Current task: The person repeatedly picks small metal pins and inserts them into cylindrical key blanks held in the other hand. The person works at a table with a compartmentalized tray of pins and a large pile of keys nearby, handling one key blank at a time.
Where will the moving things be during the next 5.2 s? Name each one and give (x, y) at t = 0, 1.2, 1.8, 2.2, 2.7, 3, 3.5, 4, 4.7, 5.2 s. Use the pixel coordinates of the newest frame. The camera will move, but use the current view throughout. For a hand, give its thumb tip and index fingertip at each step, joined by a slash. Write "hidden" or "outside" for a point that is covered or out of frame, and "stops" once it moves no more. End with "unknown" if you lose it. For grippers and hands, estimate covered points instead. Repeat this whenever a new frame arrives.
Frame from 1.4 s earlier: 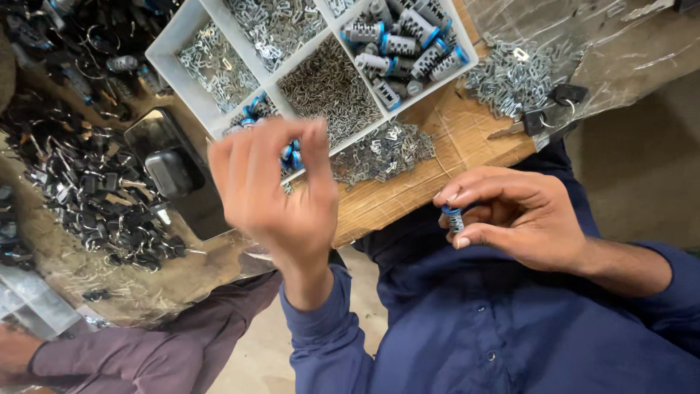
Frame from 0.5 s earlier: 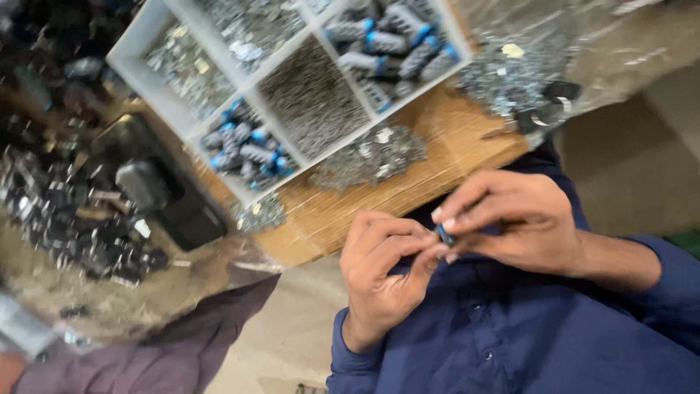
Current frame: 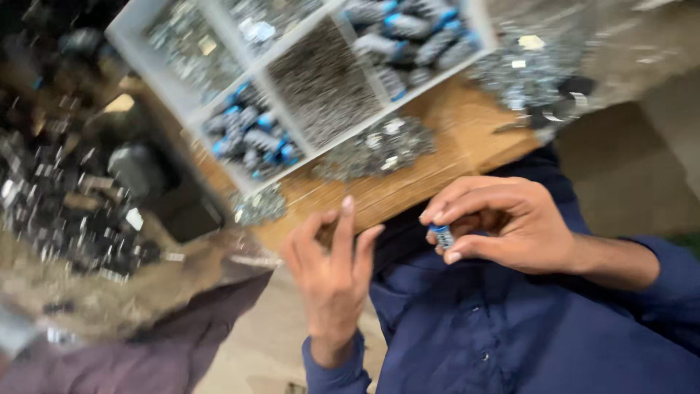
grey lock cylinder with blue cap: (443, 235) (477, 239) (514, 208) (510, 220) (510, 219) (478, 206) (459, 215) (474, 210) (594, 147) (422, 202)
black-headed keys on a ring: (556, 106) (556, 106) (556, 106) (556, 106) (556, 106) (556, 106) (556, 106) (556, 106) (491, 192) (354, 233)
left hand: (376, 228)/(348, 199) (479, 241)/(459, 212) (467, 164)/(443, 122) (479, 174)/(458, 127) (465, 180)/(457, 147) (427, 216)/(424, 216) (452, 230)/(460, 216) (464, 229)/(480, 217) (466, 188)/(445, 170) (377, 229)/(367, 218)
right hand: (454, 246)/(441, 223) (491, 249)/(479, 225) (521, 225)/(518, 190) (516, 228)/(513, 197) (515, 228)/(512, 194) (486, 225)/(479, 190) (473, 229)/(461, 198) (486, 223)/(478, 193) (613, 147)/(600, 131) (435, 204)/(424, 194)

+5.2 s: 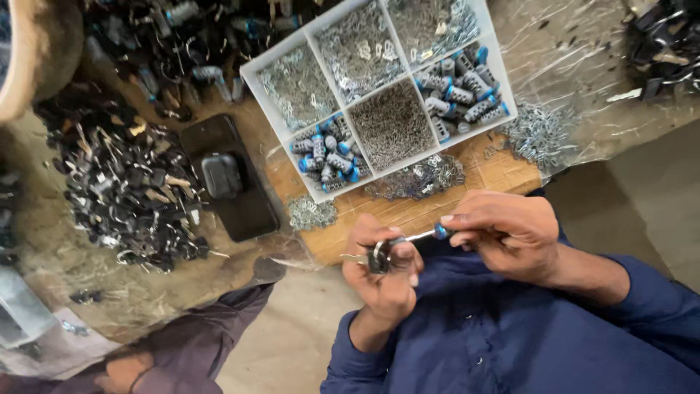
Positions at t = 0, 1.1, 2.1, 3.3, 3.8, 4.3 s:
grey lock cylinder with blue cap: hidden hidden hidden (414, 125) (413, 132) (420, 109)
left hand: (403, 252)/(392, 242) (382, 332)/(399, 323) (381, 134)/(375, 125) (401, 142)/(390, 133) (400, 140)/(389, 133) (399, 122)/(391, 119)
right hand: (455, 234)/(448, 223) (556, 261)/(520, 211) (474, 98)/(443, 75) (426, 134)/(417, 108) (419, 142)/(418, 119) (428, 124)/(423, 91)

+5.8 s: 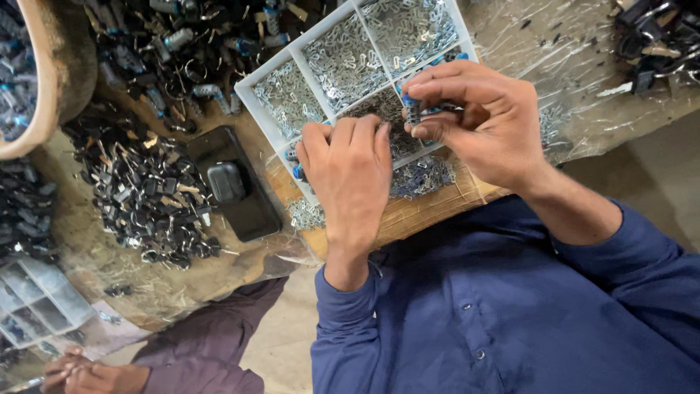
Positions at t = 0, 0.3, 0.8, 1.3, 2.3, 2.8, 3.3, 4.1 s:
grey lock cylinder with blue cap: (411, 111) (411, 118) (408, 128) (408, 115) (403, 118) (404, 122) (401, 128) (405, 115)
left hand: (385, 127)/(375, 120) (389, 134)/(384, 128) (400, 134)/(390, 130) (390, 130)/(384, 127) (385, 132)/(378, 128) (382, 128)/(374, 127) (384, 138)/(377, 137) (386, 130)/(375, 131)
right hand: (422, 124)/(415, 95) (421, 132)/(414, 104) (415, 135)/(417, 115) (416, 129)/(413, 101) (411, 133)/(405, 102) (409, 138)/(405, 105) (409, 136)/(407, 111) (412, 127)/(407, 97)

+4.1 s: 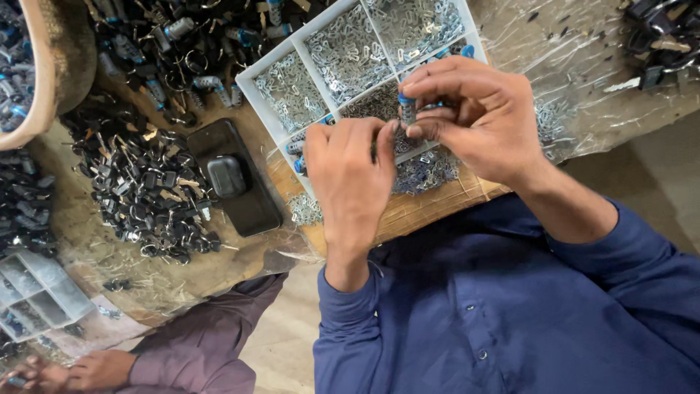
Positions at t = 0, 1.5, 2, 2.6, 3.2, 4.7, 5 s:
grey lock cylinder with blue cap: (408, 111) (403, 111) (401, 116) (402, 111) (402, 114) (408, 119) (409, 131)
left hand: (389, 126)/(378, 126) (389, 128)/(381, 125) (387, 130)/(376, 123) (386, 124)/(380, 124) (383, 127)/(377, 122) (397, 126)/(389, 122) (394, 139)/(376, 134)
right hand: (415, 123)/(410, 92) (412, 118)/(408, 93) (405, 121)/(409, 107) (416, 124)/(408, 97) (413, 126)/(404, 96) (412, 125)/(420, 107) (424, 132)/(423, 111)

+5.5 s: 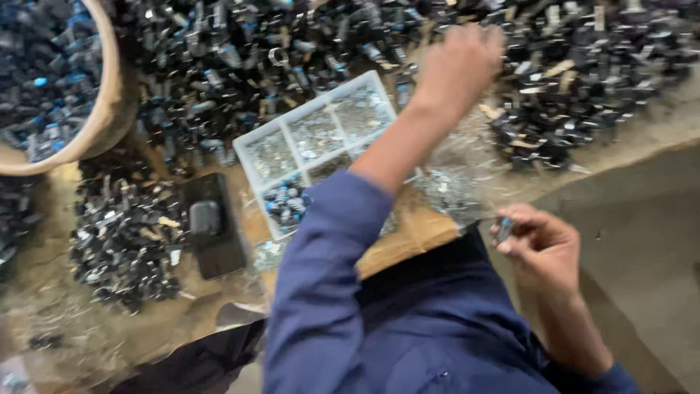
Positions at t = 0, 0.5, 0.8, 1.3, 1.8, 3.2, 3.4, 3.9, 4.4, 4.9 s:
grey lock cylinder with blue cap: (503, 230) (490, 255) (517, 244) (493, 220) (482, 275) (435, 305) (430, 308) (455, 306) (439, 296) (414, 308)
black-headed keys on a ring: hidden hidden (414, 303) (473, 223) stops
left hand: (479, 61)/(482, 49) (472, 116)/(477, 104) (406, 302)/(410, 286) (434, 257)/(434, 244) (400, 283)/(400, 268) (420, 297)/(413, 292) (418, 296)/(415, 290) (439, 282)/(431, 263) (403, 289)/(402, 279) (400, 317)/(404, 303)
right hand: (504, 247)/(511, 220) (495, 269)/(500, 244) (515, 259)/(523, 235) (486, 231)/(501, 211) (480, 286)/(488, 263) (440, 312)/(435, 291) (437, 315)/(431, 294) (461, 324)/(454, 298) (444, 312)/(438, 282) (421, 323)/(412, 300)

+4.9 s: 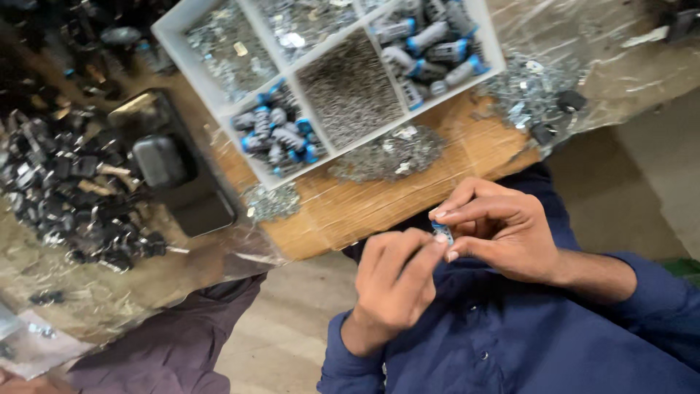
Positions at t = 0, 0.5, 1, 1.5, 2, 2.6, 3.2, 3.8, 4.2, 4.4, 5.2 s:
grey lock cylinder with blue cap: (443, 233) (429, 238) (439, 277) (451, 227) (459, 268) (481, 220) (469, 229) (446, 288) (456, 236) (439, 232) (422, 242)
left hand: (429, 253)/(438, 240) (420, 241)/(413, 243) (430, 260)/(422, 248) (397, 232)/(395, 228) (456, 255)/(451, 233) (426, 208)/(432, 196) (447, 237)/(457, 225) (436, 273)/(431, 257) (402, 226)/(401, 213) (422, 246)/(420, 245) (371, 254)/(358, 249)
right hand: (451, 249)/(441, 224) (440, 251)/(430, 225) (449, 274)/(435, 253) (458, 242)/(448, 212) (468, 265)/(456, 243) (488, 237)/(485, 204) (472, 241)/(470, 214) (453, 284)/(440, 266) (462, 250)/(452, 222) (450, 245)/(439, 217) (437, 256)/(417, 233)

